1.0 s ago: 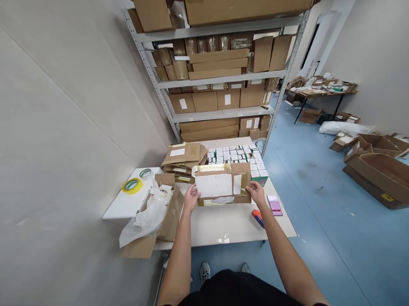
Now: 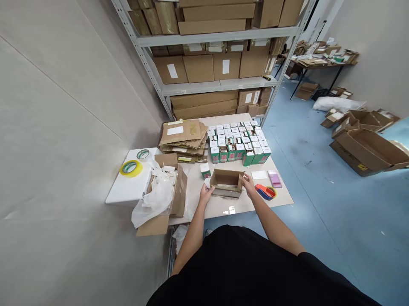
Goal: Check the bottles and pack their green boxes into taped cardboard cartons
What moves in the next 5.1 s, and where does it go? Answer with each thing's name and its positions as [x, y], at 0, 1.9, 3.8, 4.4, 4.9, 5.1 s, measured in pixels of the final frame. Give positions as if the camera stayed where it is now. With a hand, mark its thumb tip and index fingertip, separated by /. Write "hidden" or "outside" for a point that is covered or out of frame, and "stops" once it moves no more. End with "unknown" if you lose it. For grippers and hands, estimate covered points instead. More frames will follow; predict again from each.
left hand: [215, 186]/[211, 180] [221, 192]/[220, 188] [206, 184]/[206, 185] [207, 187]/[204, 185] [217, 190]/[212, 180] [218, 189]/[214, 180]
right hand: [241, 177]/[242, 173] [242, 191]/[242, 190] [242, 183]/[245, 187] [240, 181]/[243, 185] stops

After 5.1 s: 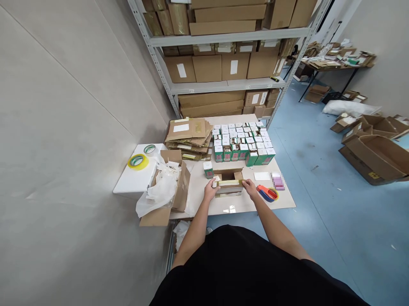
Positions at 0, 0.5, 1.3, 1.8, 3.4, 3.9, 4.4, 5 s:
small brown cardboard carton: [228, 182] [228, 184] [227, 183] [227, 183] [237, 184] [237, 181] [237, 181] [239, 186]
orange and blue tape dispenser: [267, 194] [267, 194] [267, 194] [267, 194] hidden [271, 191] [254, 171] [243, 181]
left hand: [220, 187]/[216, 178] [222, 188]/[223, 184] [216, 186]/[216, 185] [216, 186]/[213, 177] [229, 189]/[226, 181] [233, 187]/[227, 178] [231, 182]/[228, 175] [235, 188]/[234, 180]

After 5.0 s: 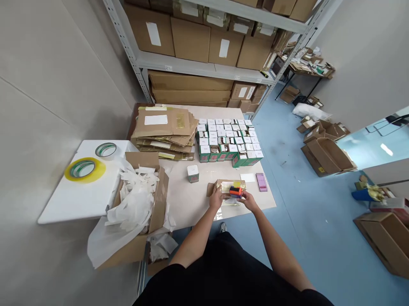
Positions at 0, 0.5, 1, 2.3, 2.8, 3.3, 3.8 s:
left hand: [224, 195]/[222, 186] [226, 190]/[226, 179] [220, 184]/[223, 183] [213, 186]/[212, 183] [211, 185]/[208, 177] [214, 187]/[210, 182] [222, 193]/[218, 180]
right hand: [236, 200]/[240, 198] [237, 198]/[239, 196] [238, 198]/[239, 194] [236, 185]/[237, 183] stops

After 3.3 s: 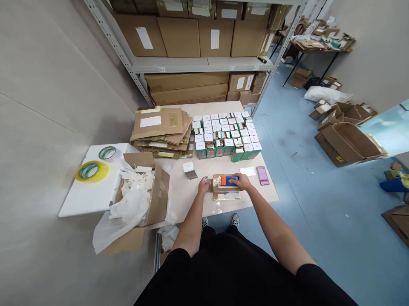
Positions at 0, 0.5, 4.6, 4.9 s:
small brown cardboard carton: [226, 188] [226, 186] [225, 182] [229, 177]
orange and blue tape dispenser: [228, 181] [227, 180] [259, 189] [259, 189]
left hand: [211, 182]/[208, 177] [219, 188]/[215, 175] unknown
right hand: [229, 180]/[231, 178] [229, 180]/[232, 177] [238, 183]/[241, 179] [247, 178]/[250, 176]

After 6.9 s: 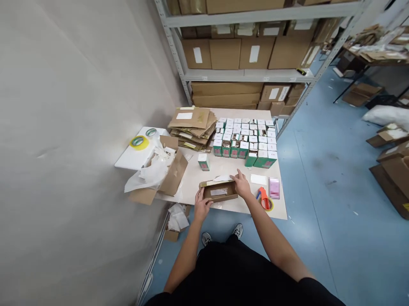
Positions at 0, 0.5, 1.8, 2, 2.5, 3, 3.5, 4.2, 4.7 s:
small brown cardboard carton: [219, 190] [191, 196] [186, 192] [184, 191] [187, 183] [196, 183] [227, 176] stops
white foam padding strip: hidden hidden [175, 159] [173, 158] [174, 159] [194, 187] [224, 177] stops
left hand: [211, 201]/[211, 200] [178, 216]/[181, 215] [179, 207]/[180, 206] [178, 206]/[180, 204] [178, 198]/[180, 197] [188, 196]/[191, 194] [219, 185]/[222, 184] [203, 166]/[206, 165] [195, 161]/[195, 157]
right hand: [236, 184]/[231, 174] [196, 174]/[199, 163] [174, 161]/[176, 161] [172, 158]/[174, 160] [174, 158]/[172, 155] [197, 183]/[197, 175] [234, 172]/[235, 164] [216, 166]/[217, 159] [202, 164]/[205, 157]

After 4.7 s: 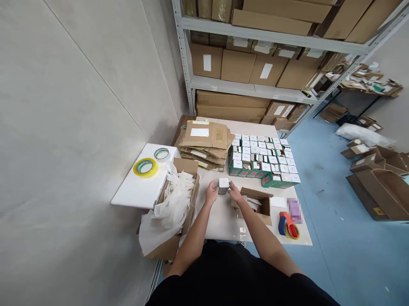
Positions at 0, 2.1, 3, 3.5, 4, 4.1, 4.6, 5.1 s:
small brown cardboard carton: [256, 207] [264, 207] [267, 213] [255, 207] [235, 212] [230, 214] [218, 214] [219, 209]
green and white bottle box: [223, 186] [262, 208] [264, 214] [251, 214] [235, 215] [229, 217] [219, 216] [219, 211]
left hand: [218, 186]/[217, 181] [253, 215]/[250, 209] [260, 223]/[258, 224] [249, 220]/[248, 218] [230, 225]/[229, 224] [226, 226]/[226, 225] [215, 230]/[216, 228] [215, 224]/[216, 223]
right hand: [226, 190]/[227, 180] [273, 217]/[272, 207] [278, 215]/[276, 210] unknown

